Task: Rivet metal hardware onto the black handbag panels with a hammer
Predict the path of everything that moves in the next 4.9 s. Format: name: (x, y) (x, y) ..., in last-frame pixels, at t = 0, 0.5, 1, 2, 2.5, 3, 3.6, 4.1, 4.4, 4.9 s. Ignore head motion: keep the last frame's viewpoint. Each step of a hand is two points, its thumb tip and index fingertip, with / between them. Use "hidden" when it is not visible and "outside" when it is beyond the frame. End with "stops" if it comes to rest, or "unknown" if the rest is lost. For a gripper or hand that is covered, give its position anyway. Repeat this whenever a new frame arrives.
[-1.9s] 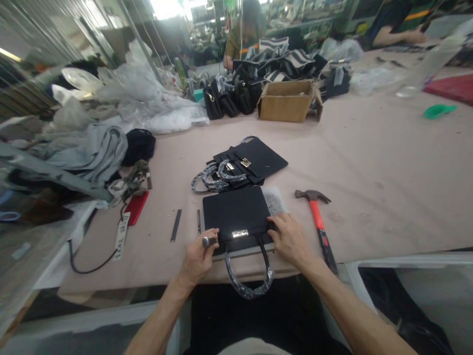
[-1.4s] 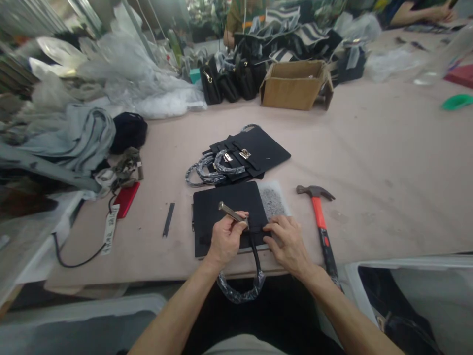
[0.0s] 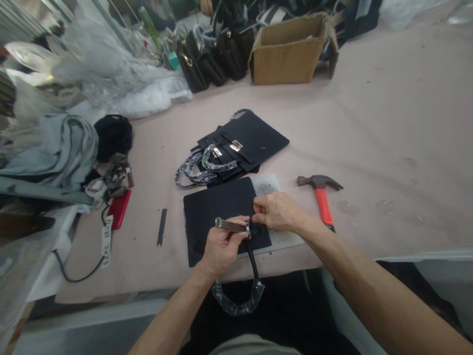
red and black claw hammer: (327, 217) (327, 217) (327, 217) (330, 222) (365, 245) (336, 258) (310, 194) (323, 218) stops
two-pronged metal punch: (231, 226) (233, 223) (235, 223) (253, 222) (256, 219) (259, 220) (255, 219) (161, 209) (141, 231) (137, 243)
left hand: (244, 231)/(247, 226) (245, 229)/(249, 226) (247, 230)/(251, 227) (254, 234)/(260, 228) (254, 234)/(261, 229) (255, 234)/(259, 235) (256, 236)/(260, 231) (170, 217)/(170, 227) (139, 241)/(138, 247) (205, 251)/(211, 250)
right hand: (255, 216)/(260, 215) (269, 226)/(262, 231) (275, 248)/(255, 241) (329, 232)/(331, 227) (353, 281)/(360, 284) (357, 308)/(379, 311) (296, 224)/(291, 212) (257, 236)/(252, 228) (253, 234)/(249, 231) (258, 237)/(248, 238)

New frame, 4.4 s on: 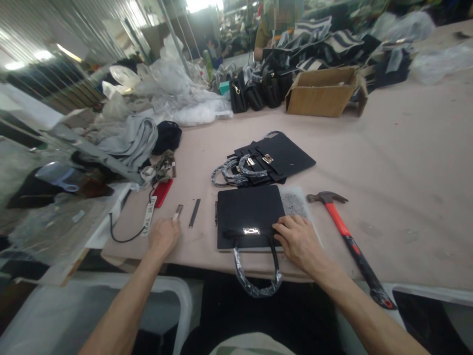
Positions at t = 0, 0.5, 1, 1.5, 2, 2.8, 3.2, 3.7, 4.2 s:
two-pronged metal punch: (177, 214) (173, 223) stops
flat dark steel chisel: (194, 213) (194, 213) (194, 213) (194, 213) (195, 211) (229, 222) (229, 227) (232, 230) (234, 226)
left hand: (176, 221)/(172, 226) (233, 239)/(238, 239) (222, 246)/(234, 245) (200, 218)/(204, 214) (197, 215)/(194, 218) (236, 226)/(239, 222) (236, 230)/(239, 225) (239, 232)/(242, 227) (239, 229)/(244, 227)
right hand: (277, 233)/(273, 230) (281, 236)/(271, 236) (285, 238)/(277, 247) (264, 236)/(264, 226) (258, 239)/(260, 225) stops

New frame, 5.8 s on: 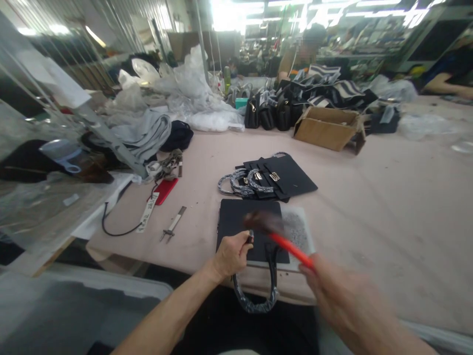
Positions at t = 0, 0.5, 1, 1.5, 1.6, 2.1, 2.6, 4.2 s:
red and black claw hammer: (303, 259) (330, 248) (330, 253) (330, 253) (330, 253) (330, 253) (330, 253) (322, 260)
flat dark steel chisel: (250, 238) (249, 239) (250, 241) (245, 229) (248, 230) (248, 232) (253, 234) (258, 236)
right hand: (312, 268)/(321, 283) (326, 248)/(330, 263) (262, 247)/(260, 236) (264, 247)/(261, 235) (264, 247)/(261, 236) (264, 246)/(261, 235) (276, 244)/(273, 233) (313, 266)/(325, 278)

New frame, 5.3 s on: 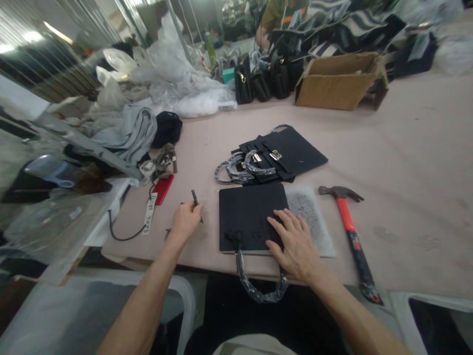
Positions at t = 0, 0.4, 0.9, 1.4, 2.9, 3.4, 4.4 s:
flat dark steel chisel: (196, 202) (197, 207) (195, 215) stops
thin round metal punch: hidden hidden hidden (212, 207) (223, 215) (247, 219) (255, 228)
left hand: (201, 205)/(201, 209) (197, 213)/(196, 211) (213, 219)/(215, 220) (214, 221)/(226, 219) (227, 210)/(222, 207) (251, 218)/(252, 222) (257, 229)/(261, 233)

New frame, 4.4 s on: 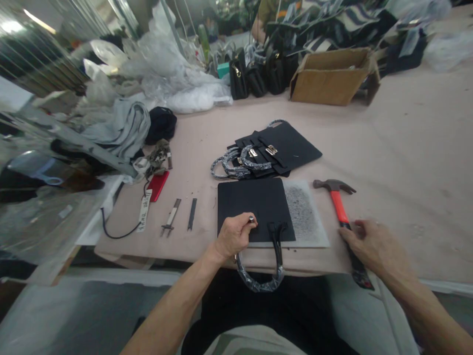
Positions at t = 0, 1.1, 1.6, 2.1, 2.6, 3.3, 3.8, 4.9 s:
red and black claw hammer: (344, 221) (311, 242) (323, 239) (339, 201) (347, 223) stops
flat dark steel chisel: (192, 214) (192, 214) (192, 214) (192, 214) (192, 214) (192, 214) (198, 209) (240, 210)
thin round metal punch: (251, 221) (252, 221) (253, 221) (254, 221) (198, 196) (197, 214) stops
left hand: (253, 222)/(258, 225) (254, 224)/(258, 227) (254, 224)/(257, 228) (256, 225)/(259, 224) (207, 198)/(208, 202) (196, 212)/(189, 217) (197, 216)/(195, 218) (249, 217)/(245, 213)
right hand: (342, 226)/(350, 225) (318, 250)/(327, 261) (313, 246)/(327, 260) (307, 218)/(310, 208) (264, 228)/(261, 213) stops

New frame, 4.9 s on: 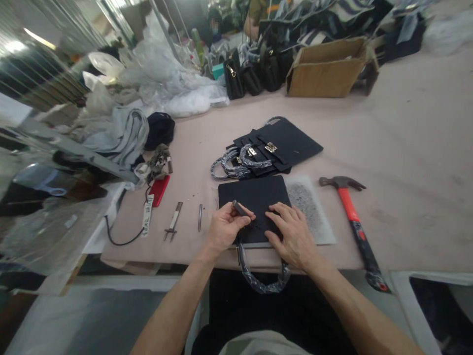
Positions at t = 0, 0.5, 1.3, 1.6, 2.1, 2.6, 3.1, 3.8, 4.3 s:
red and black claw hammer: (353, 217) (353, 217) (353, 217) (353, 217) (353, 221) (354, 222) (329, 237) (336, 238) (368, 251)
flat dark steel chisel: (241, 210) (246, 212) (252, 212) (252, 212) (253, 212) (256, 215) (258, 219) stops
left hand: (250, 217)/(247, 213) (256, 218)/(251, 215) (258, 218)/(259, 217) (257, 218)/(259, 217) (259, 218)/(260, 218) (261, 222)/(262, 221) (262, 224)/(262, 225) stops
right hand: (268, 231)/(265, 215) (269, 231)/(266, 215) (270, 232)/(267, 217) (312, 219)/(309, 211) (350, 226)/(355, 217) (343, 222)/(350, 231) (329, 252)/(344, 266) (339, 254)/(354, 267) (359, 261)/(369, 275)

